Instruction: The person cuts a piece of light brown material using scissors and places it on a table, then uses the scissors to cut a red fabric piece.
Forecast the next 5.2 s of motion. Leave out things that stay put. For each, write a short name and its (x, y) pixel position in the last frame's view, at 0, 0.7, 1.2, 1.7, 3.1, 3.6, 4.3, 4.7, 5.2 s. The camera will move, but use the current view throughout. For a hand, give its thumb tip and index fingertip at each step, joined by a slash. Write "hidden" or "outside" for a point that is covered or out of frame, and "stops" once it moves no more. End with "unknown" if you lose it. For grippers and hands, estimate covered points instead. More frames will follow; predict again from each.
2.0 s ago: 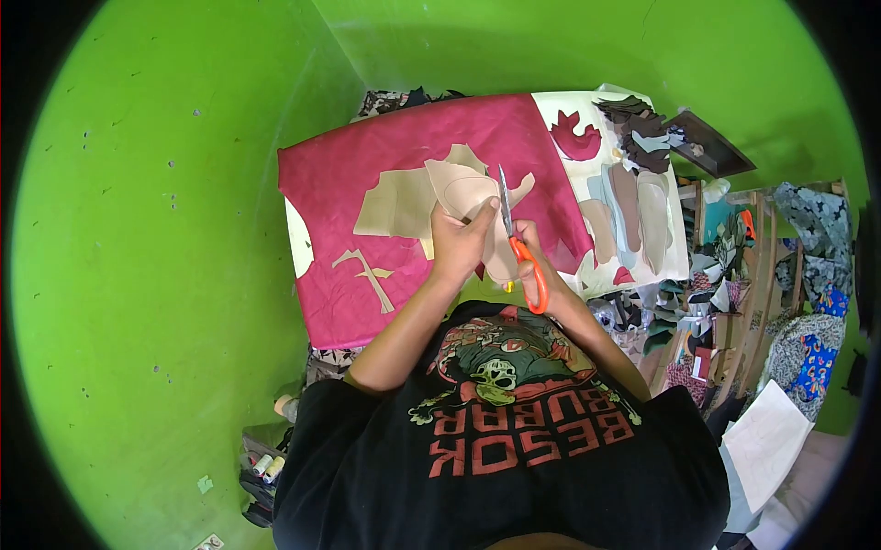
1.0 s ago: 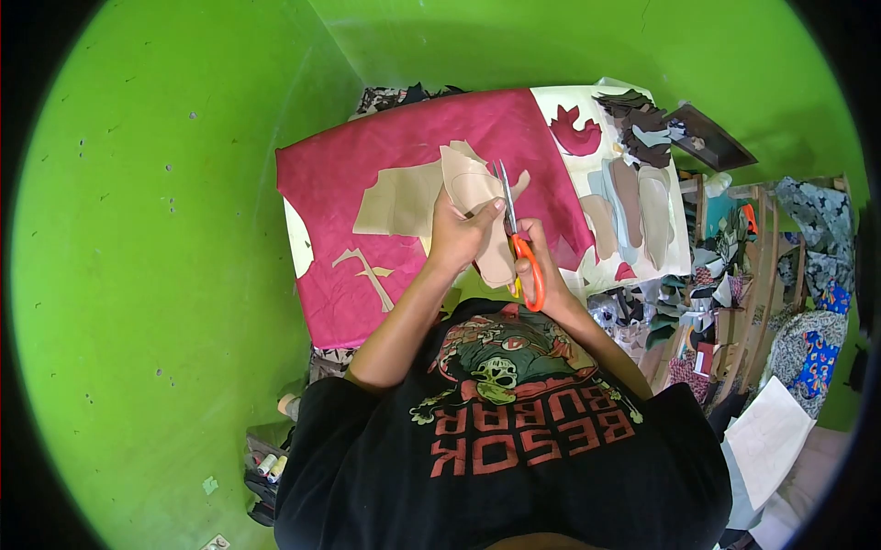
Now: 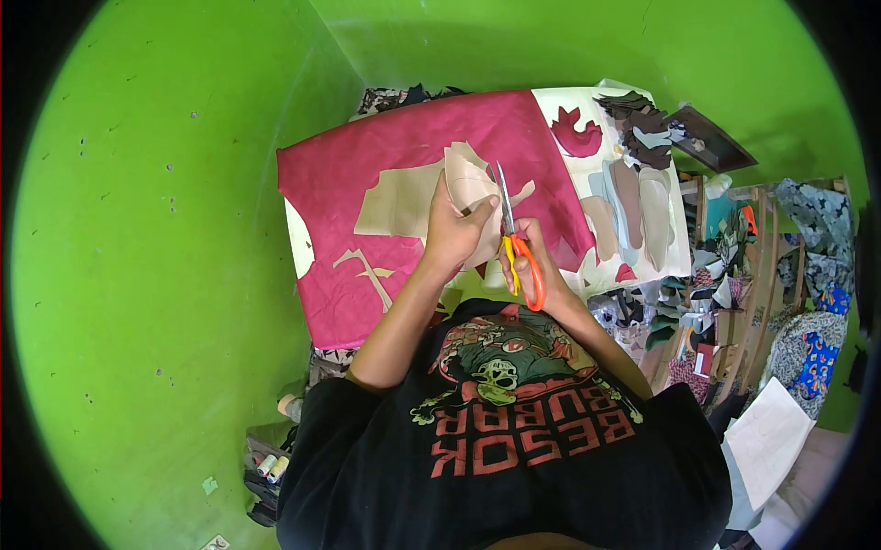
scissors with orange and yellow handles: (511, 234) (517, 236) (533, 227) (529, 229) (573, 233) (595, 232) (521, 281) (522, 279) (522, 273)
light brown insole-shaped piece of material: (475, 201) (484, 208) (479, 212) (460, 210) (511, 213) (534, 239) (467, 231) (474, 222) (479, 212)
left hand: (497, 198)/(478, 170) (507, 212)/(491, 180) (474, 196)/(479, 184) (438, 184)/(465, 174) (514, 218)/(494, 183) (547, 240)/(521, 206) (498, 234)/(484, 216) (503, 226)/(498, 216) (513, 220)/(510, 218)
right hand: (520, 260)/(507, 236) (524, 264)/(513, 231) (510, 246)/(518, 224) (498, 257)/(515, 224) (547, 252)/(558, 230) (573, 256)/(582, 230) (502, 302)/(510, 277) (505, 300)/(512, 277) (510, 300)/(514, 271)

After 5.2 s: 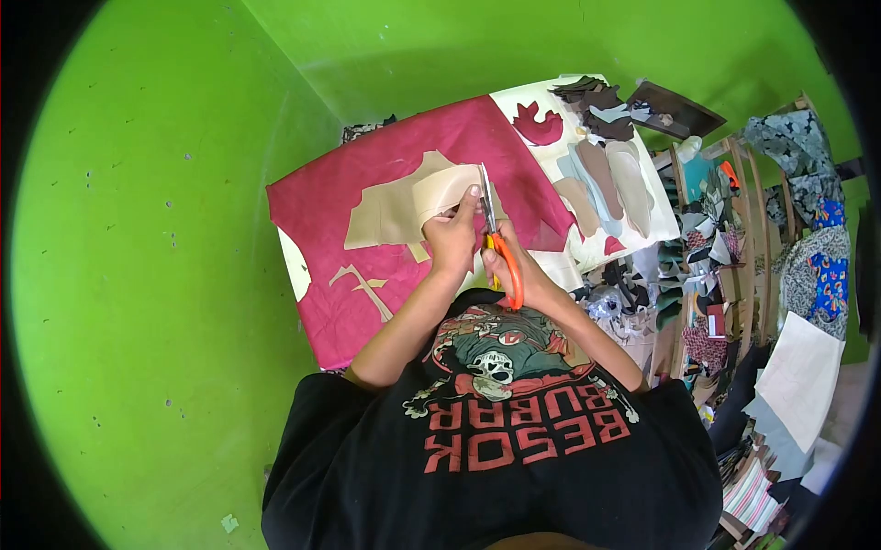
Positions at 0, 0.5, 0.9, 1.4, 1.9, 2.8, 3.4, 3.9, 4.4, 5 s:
right hand: (482, 254)/(488, 239) (481, 257)/(481, 237) (488, 251)/(485, 237) (495, 244)/(493, 225) (494, 243)/(494, 220) (493, 240)/(491, 220) (518, 245)/(490, 227) (509, 248)/(490, 230) (509, 246)/(496, 232) (488, 249)/(493, 232)

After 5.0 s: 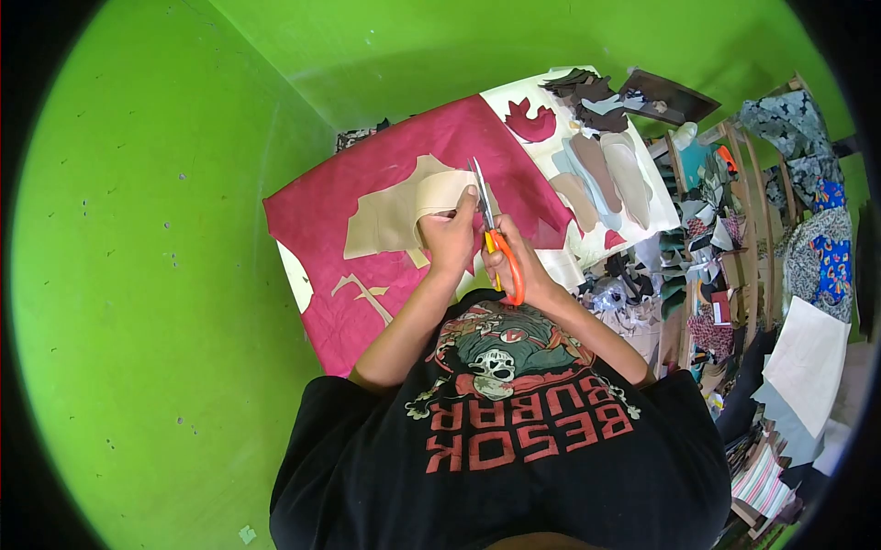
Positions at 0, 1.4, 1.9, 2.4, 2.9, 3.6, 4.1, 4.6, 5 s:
scissors with orange and yellow handles: (491, 230) (512, 219) (548, 206) (572, 203) (554, 208) (502, 245) (506, 240) (536, 210) (541, 202)
light brown insole-shaped piece of material: (445, 190) (464, 197) (490, 208) (489, 193) (484, 168) (452, 152) (446, 181) (494, 197) (497, 209)
left hand: (469, 186)/(467, 181) (491, 205)/(486, 196) (509, 213)/(511, 197) (461, 186)/(459, 177) (459, 197)/(451, 180) (447, 187)/(444, 173) (455, 190)/(423, 173) (499, 219)/(499, 193) (489, 199)/(499, 196)
right hand: (483, 256)/(489, 237) (498, 236)/(500, 222) (519, 224)/(537, 202) (542, 218)/(555, 198) (539, 213)/(547, 203) (491, 264)/(492, 247) (495, 258)/(496, 245) (512, 219)/(519, 212) (521, 217)/(528, 203)

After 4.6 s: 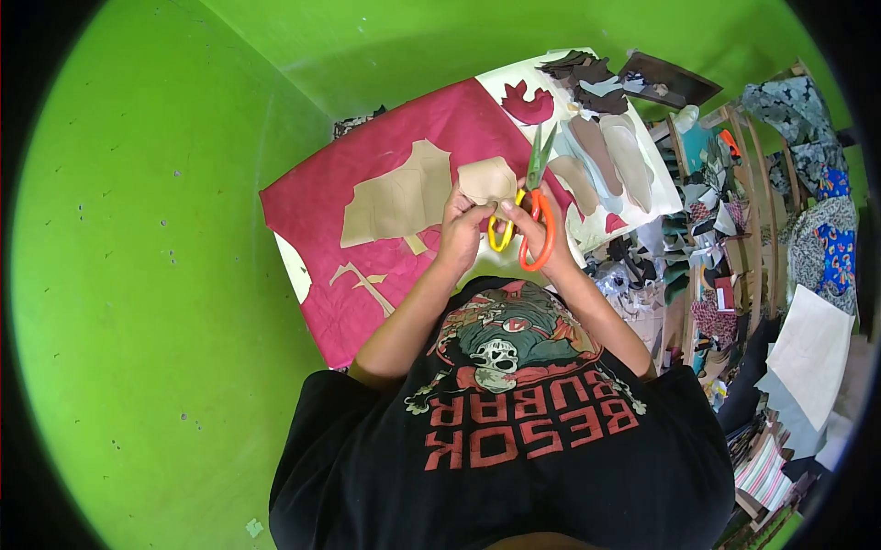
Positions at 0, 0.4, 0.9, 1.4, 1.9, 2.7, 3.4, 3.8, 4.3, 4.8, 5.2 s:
scissors with orange and yellow handles: (531, 192) (537, 185) (504, 217) (494, 219) (500, 202) (490, 226) (509, 217) (508, 213) (489, 211) (480, 210) (487, 195)
light brown insole-shaped piece of material: (487, 180) (492, 192) (457, 160) (422, 163) (420, 161) (438, 168) (460, 170) (456, 178) (437, 179) (430, 176) (443, 170)
left hand: (493, 203)/(493, 176) (483, 182)/(494, 179) (466, 172)/(457, 164) (442, 160)/(447, 172) (442, 161)/(446, 169) (460, 169)/(455, 169) (490, 183)/(485, 179) (492, 188)/(490, 188) (474, 185)/(468, 186) (455, 180)/(456, 185) (469, 174)/(471, 184)
right hand: (506, 202)/(514, 195) (516, 200)/(524, 185) (490, 233)/(496, 222) (481, 240)/(484, 223) (491, 220)/(484, 204) (482, 252)/(483, 233) (511, 236)/(499, 225) (515, 238)/(496, 217) (496, 235)/(477, 216) (468, 230)/(477, 218) (506, 216)/(476, 198)

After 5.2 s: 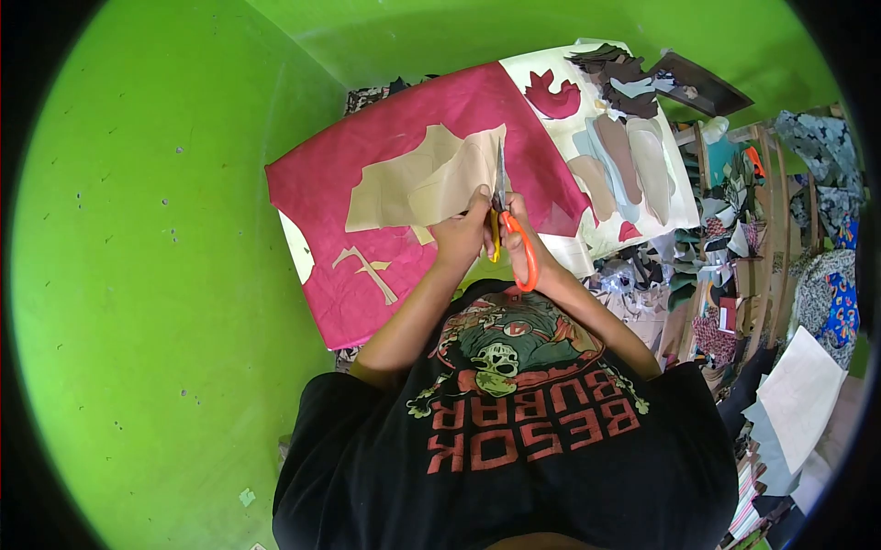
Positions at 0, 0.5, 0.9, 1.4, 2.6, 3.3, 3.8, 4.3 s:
scissors with orange and yellow handles: (501, 210) (515, 223) (526, 228) (517, 242) (493, 202) (503, 190) (498, 186) (493, 200)
light brown insole-shaped piece of material: (456, 176) (457, 179) (463, 194) (460, 211) (442, 174) (453, 163) stops
left hand: (484, 183)/(484, 194) (483, 181)/(478, 176) (487, 191)/(482, 188) (489, 208)/(471, 200) (467, 165)/(477, 180) (484, 163)/(488, 167) (481, 162)/(484, 167) (467, 160)/(471, 158)
right hand: (518, 242)/(489, 207) (521, 250)/(502, 218) (534, 255)/(514, 222) (510, 273)/(511, 236) (478, 231)/(491, 199) (490, 210)/(503, 187) (489, 204)/(496, 187) (477, 229)/(497, 197)

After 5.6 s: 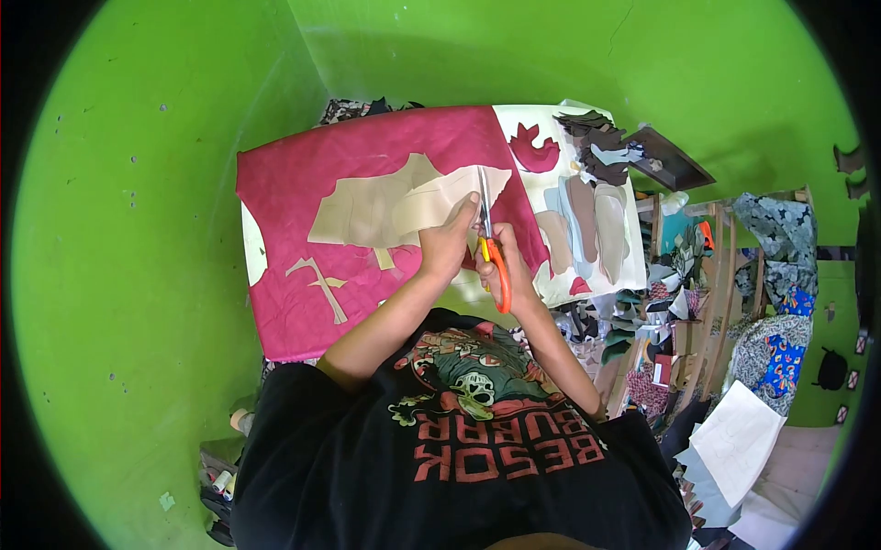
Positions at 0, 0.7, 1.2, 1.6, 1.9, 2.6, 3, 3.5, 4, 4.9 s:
light brown insole-shaped piece of material: (443, 197) (435, 202) (439, 205) (436, 204) (434, 200) (440, 193) (439, 193) (439, 198) (437, 185) (458, 187)
left hand: (473, 194)/(473, 200) (470, 199)/(468, 200) (477, 205)/(475, 205) (470, 197)/(469, 199) (474, 200)/(471, 206) (480, 199)/(480, 203) (476, 198)/(479, 207) (474, 208)/(470, 223) (477, 202)/(463, 200) (475, 199)/(472, 196)
right hand: (469, 262)/(485, 236) (466, 262)/(478, 240) (479, 264)/(483, 240) (458, 271)/(484, 240) (476, 260)/(484, 237) (478, 253)/(485, 239) (478, 252)/(485, 236) (494, 262)/(480, 236) (494, 261)/(481, 235) (507, 260)/(483, 231)

